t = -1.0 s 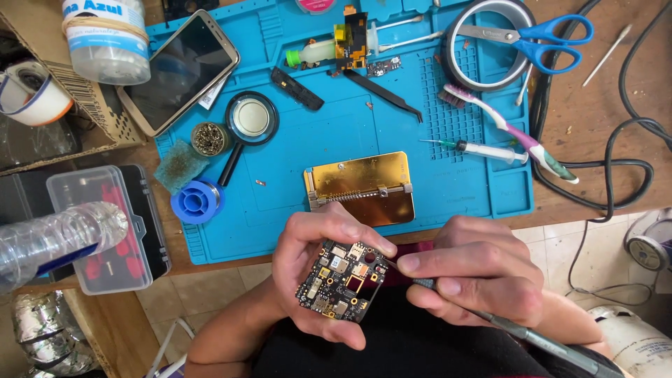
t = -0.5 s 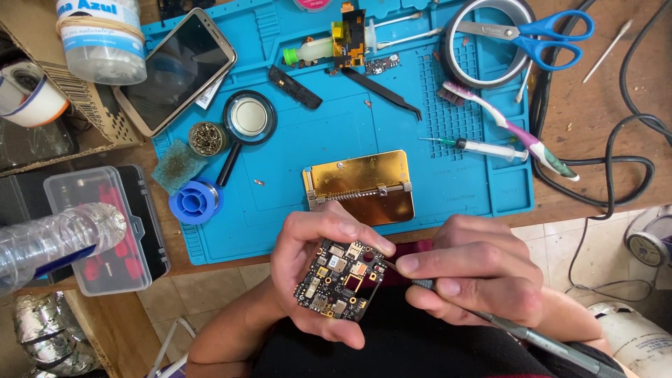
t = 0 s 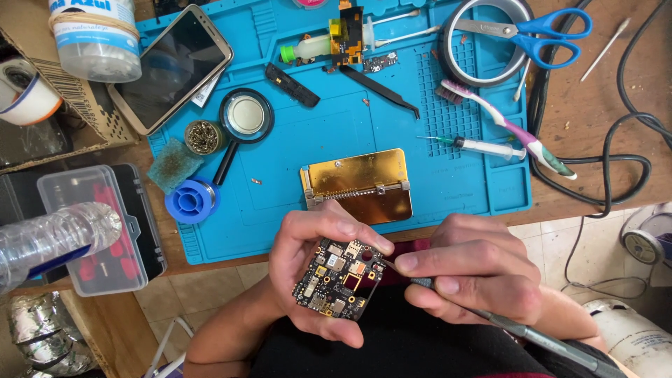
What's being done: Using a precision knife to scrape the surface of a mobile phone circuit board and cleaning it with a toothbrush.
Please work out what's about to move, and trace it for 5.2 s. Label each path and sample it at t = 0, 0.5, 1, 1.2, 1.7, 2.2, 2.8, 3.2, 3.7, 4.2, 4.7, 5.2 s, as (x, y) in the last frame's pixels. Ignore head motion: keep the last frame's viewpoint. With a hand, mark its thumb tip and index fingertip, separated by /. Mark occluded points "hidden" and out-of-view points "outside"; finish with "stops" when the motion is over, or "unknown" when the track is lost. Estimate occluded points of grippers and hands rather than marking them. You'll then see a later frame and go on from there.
gray metal precision knife: (501, 322) (499, 321) (499, 321) (499, 321) (497, 320) (506, 298) (487, 300) (486, 298) (488, 299) (493, 300) stops
left hand: (361, 346)/(346, 234) (361, 346)/(346, 235) (358, 345)/(346, 234) (359, 346)/(344, 233) (359, 345)/(345, 236) (350, 347)/(342, 235) (346, 350)/(338, 237) (347, 351)/(339, 236) (350, 348)/(339, 238) (356, 349)/(344, 238) stops
right hand: (415, 293)/(440, 284) (414, 290)/(440, 280) (412, 293)/(440, 283) (413, 292)/(437, 281) (410, 292)/(435, 282) (439, 303)/(475, 282) (425, 303)/(451, 279) (420, 299)/(446, 276) (419, 296)/(443, 275) stops

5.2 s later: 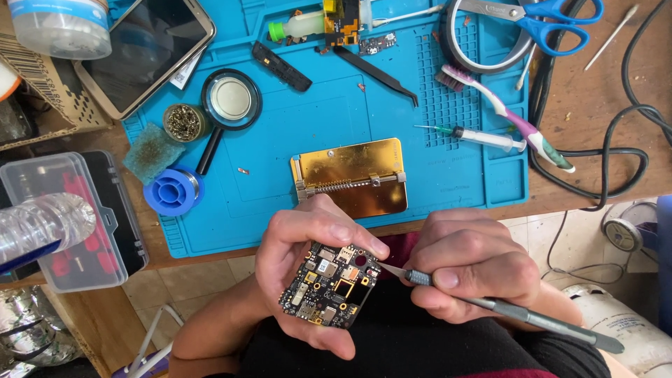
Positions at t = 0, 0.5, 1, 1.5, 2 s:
gray metal precision knife: (500, 306) (482, 303) (494, 308) stops
left hand: (353, 356)/(340, 238) (343, 353)/(337, 234) stops
right hand: (421, 297)/(445, 277) (424, 289)/(456, 282) (419, 298)/(436, 272) (413, 295)/(429, 271) (417, 294)/(436, 273)

